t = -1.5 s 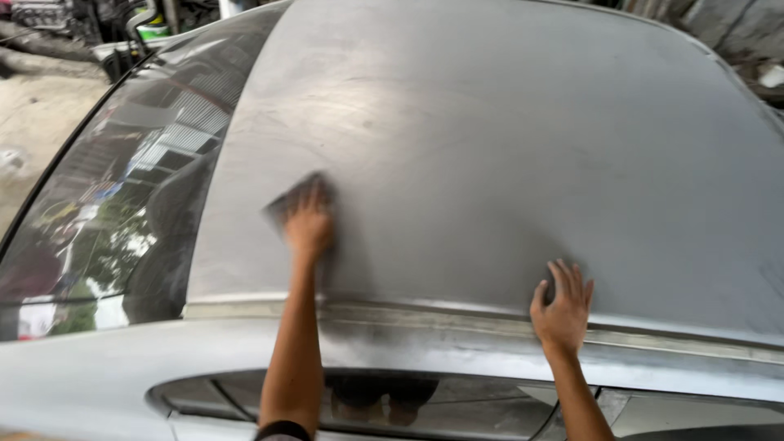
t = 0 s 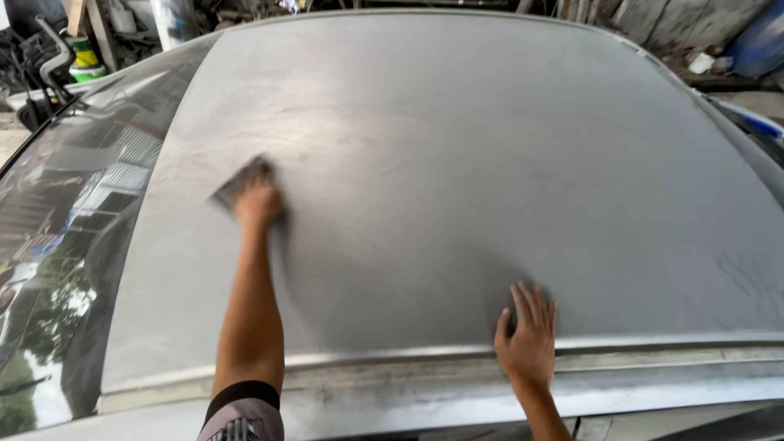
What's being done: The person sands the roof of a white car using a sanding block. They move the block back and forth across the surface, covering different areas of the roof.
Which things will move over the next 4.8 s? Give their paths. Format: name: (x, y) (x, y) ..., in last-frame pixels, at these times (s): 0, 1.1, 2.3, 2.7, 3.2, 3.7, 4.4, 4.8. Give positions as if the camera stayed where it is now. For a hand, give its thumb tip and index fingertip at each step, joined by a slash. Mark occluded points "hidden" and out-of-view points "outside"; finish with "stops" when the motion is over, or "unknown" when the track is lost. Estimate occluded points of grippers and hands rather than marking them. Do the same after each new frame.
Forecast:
dark gray sanding pad: (245, 187) (272, 160) (344, 290) (341, 284) (420, 280) (378, 289) (357, 255) (421, 246)
left hand: (302, 180)/(291, 156) (325, 149)/(312, 127) (380, 311)/(384, 273) (375, 300)/(369, 262) (418, 298)/(424, 270) (418, 310)/(415, 273) (371, 269)/(370, 232) (425, 257)/(427, 225)
right hand: (506, 311)/(516, 286) (509, 324)/(519, 295) (496, 293)/(510, 269) (495, 284)/(505, 262) (497, 281)/(506, 261) (485, 285)/(496, 265) (500, 300)/(509, 277) (501, 305)/(510, 282)

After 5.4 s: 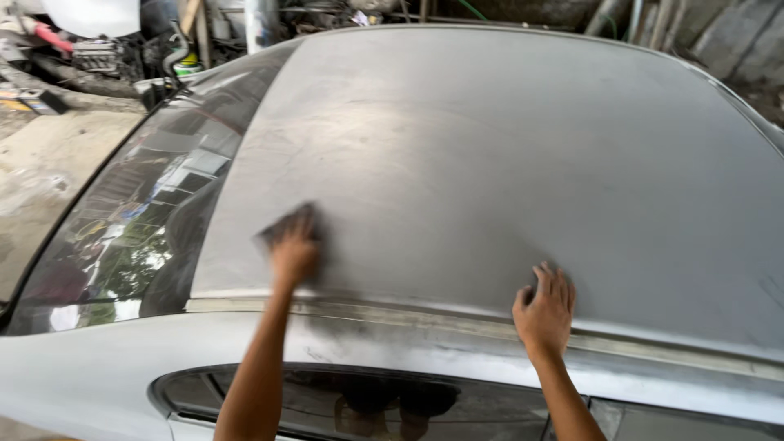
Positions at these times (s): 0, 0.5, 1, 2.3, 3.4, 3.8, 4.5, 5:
dark gray sanding pad: (292, 232) (238, 258) (253, 262) (333, 259) (249, 251) (251, 227) (305, 214) (282, 194)
left hand: (333, 247)/(336, 218) (288, 252)/(274, 225) (299, 256)/(271, 230) (342, 266)/(325, 239) (291, 250)/(272, 229) (291, 222)/(269, 203) (325, 222)/(313, 200) (314, 203)/(299, 181)
right hand: (528, 288)/(541, 268) (534, 285)/(543, 266) (539, 286)/(545, 268) (550, 294)/(554, 280) (412, 295)/(400, 267) (395, 295)/(384, 267) (394, 299)/(383, 271) (393, 302)/(383, 273)

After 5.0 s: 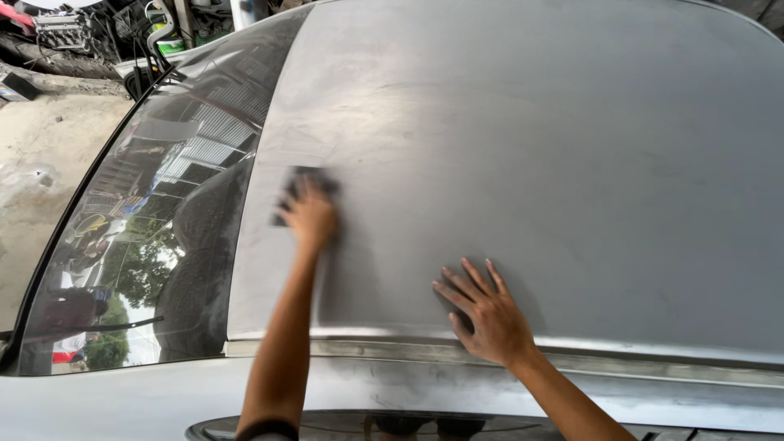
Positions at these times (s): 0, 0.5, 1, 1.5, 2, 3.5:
dark gray sanding pad: (304, 196) (273, 190) (290, 177) (267, 175) (266, 192) (279, 166)
left hand: (341, 203)/(321, 178) (327, 179)/(302, 160) (328, 165)/(308, 146) (306, 159)/(285, 144) (311, 181)/(289, 160) (315, 156)/(289, 145)

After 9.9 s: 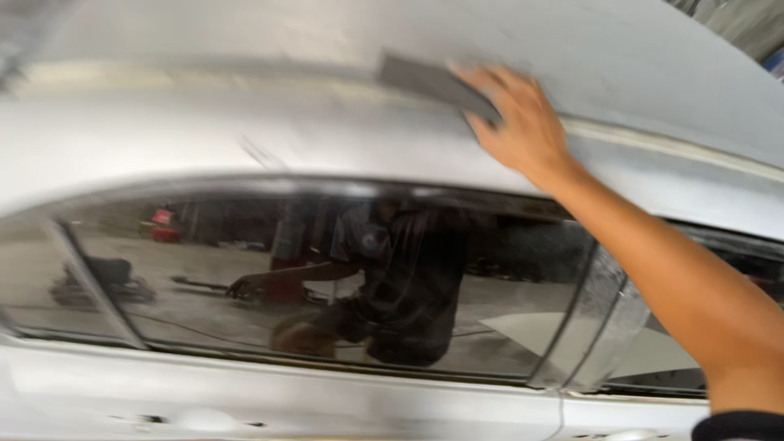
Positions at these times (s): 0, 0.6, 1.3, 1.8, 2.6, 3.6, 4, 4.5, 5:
dark gray sanding pad: (439, 86) (425, 123) (387, 143) (183, 76) (231, 95) (242, 80) (248, 94) (285, 94) (297, 100)
left hand: (207, 402)/(193, 363) (419, 137)/(445, 62) (397, 167)/(409, 117) (249, 60)/(209, 38) (268, 86)/(242, 68) (279, 88)/(259, 56) (273, 93)/(255, 71) (307, 95)/(292, 67) (326, 104)/(305, 77)
right hand: (467, 116)/(459, 66) (490, 157)/(458, 120) (471, 111)/(470, 83) (486, 127)/(485, 91) (482, 112)/(480, 83) (382, 126)/(387, 88) (342, 129)/(347, 102) (350, 128)/(358, 94) (361, 148)/(370, 113)

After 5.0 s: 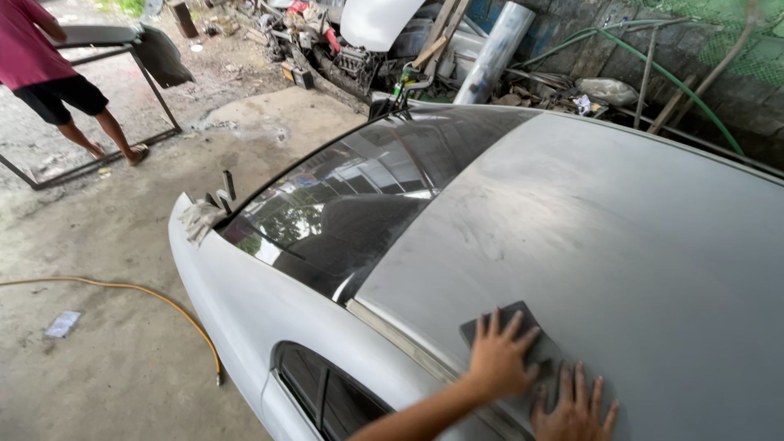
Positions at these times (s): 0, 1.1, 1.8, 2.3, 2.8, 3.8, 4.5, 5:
dark gray sanding pad: (505, 336) hidden (457, 288) (449, 301) (519, 312) (506, 261) (477, 257) (485, 244)
left hand: (526, 355)/(520, 316) (655, 427)/(653, 382) (482, 282)/(471, 255) (473, 310)/(474, 276) (527, 328)/(538, 295) (527, 282)/(530, 257) (514, 273)/(511, 245) (524, 258)/(520, 234)
right hand: (542, 388)/(565, 362) (599, 405)/(620, 377) (633, 397)/(654, 379) (580, 394)/(573, 372) (626, 410)/(636, 385) (631, 423)/(632, 399) (638, 429)/(642, 403) (638, 435)/(643, 408)

